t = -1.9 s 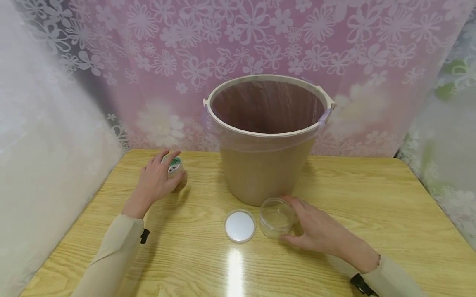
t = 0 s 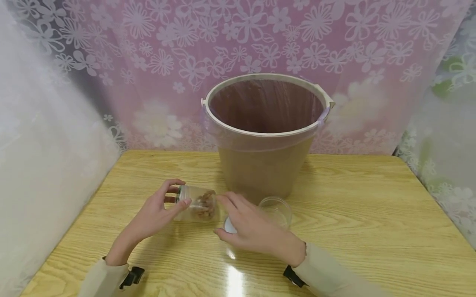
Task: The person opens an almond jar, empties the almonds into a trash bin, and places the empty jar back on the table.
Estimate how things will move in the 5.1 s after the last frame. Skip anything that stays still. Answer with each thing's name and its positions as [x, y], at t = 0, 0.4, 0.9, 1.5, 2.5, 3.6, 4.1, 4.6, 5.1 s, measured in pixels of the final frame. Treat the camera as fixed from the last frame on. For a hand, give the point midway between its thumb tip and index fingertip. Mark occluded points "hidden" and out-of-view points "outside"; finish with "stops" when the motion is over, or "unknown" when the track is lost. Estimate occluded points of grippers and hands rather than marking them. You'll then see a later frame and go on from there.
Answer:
bunch of almonds: [206, 204] [201, 207] [195, 212] [194, 211] [202, 217] stops
left hand: [193, 192] [194, 194] [193, 190] [188, 186] [188, 205] [189, 203] [191, 203] [190, 201] [188, 205]
right hand: [219, 213] [202, 206] [196, 207] [196, 207] [202, 212] stops

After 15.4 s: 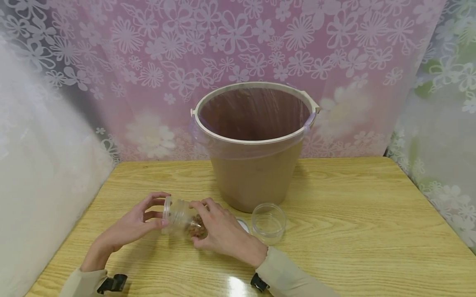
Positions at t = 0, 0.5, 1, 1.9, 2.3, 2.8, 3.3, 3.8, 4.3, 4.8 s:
clear plastic almond jar: [189, 220] [189, 219] [191, 219] [192, 223] [194, 223] [194, 212] [207, 210] [224, 210] [242, 204] [258, 203]
jar lid with green label and white liner: [167, 214] [159, 209] [156, 197] [167, 204] [166, 207] stops
bunch of almonds: [196, 227] [196, 226] [197, 227] [199, 230] [201, 231] [203, 220] [206, 212] [221, 210] [240, 204] [254, 202]
left hand: [175, 207] [167, 204] [163, 196] [176, 205] [173, 209] [172, 189] [172, 181] [177, 177] [183, 177] [184, 178]
right hand: [197, 221] [197, 219] [197, 217] [199, 220] [198, 221] [200, 212] [216, 214] [234, 215] [254, 210] [269, 206]

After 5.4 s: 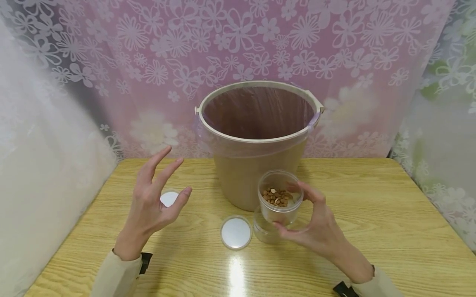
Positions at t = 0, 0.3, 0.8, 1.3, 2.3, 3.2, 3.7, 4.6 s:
clear plastic almond jar: [280, 197] [295, 192] [313, 187] [336, 182] [370, 157] [376, 128] [363, 110] [326, 82]
bunch of almonds: [277, 197] [292, 193] [311, 187] [331, 184] [363, 162] [368, 132] [356, 110] [321, 92]
left hand: [191, 174] [195, 166] [216, 156] [228, 152] [242, 145] [250, 148] stops
right hand: [293, 202] [307, 198] [325, 192] [350, 187] [384, 163] [388, 134] [371, 111] [332, 95]

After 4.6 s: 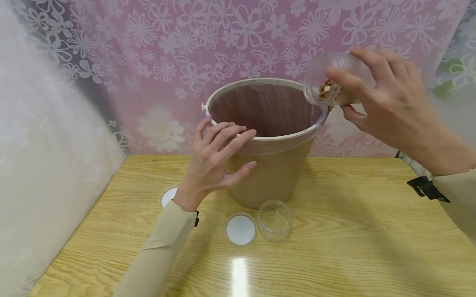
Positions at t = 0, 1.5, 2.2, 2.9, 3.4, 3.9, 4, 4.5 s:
clear plastic almond jar: [336, 79] [326, 67] [328, 67] [325, 67] [324, 67] [323, 69] [322, 70] [318, 73]
bunch of almonds: [330, 89] [328, 77] [334, 76] [297, 99] [294, 109] hidden hidden hidden
right hand: [342, 92] [325, 78] [326, 77] [321, 79] [321, 79] [325, 83] [325, 84] [323, 88]

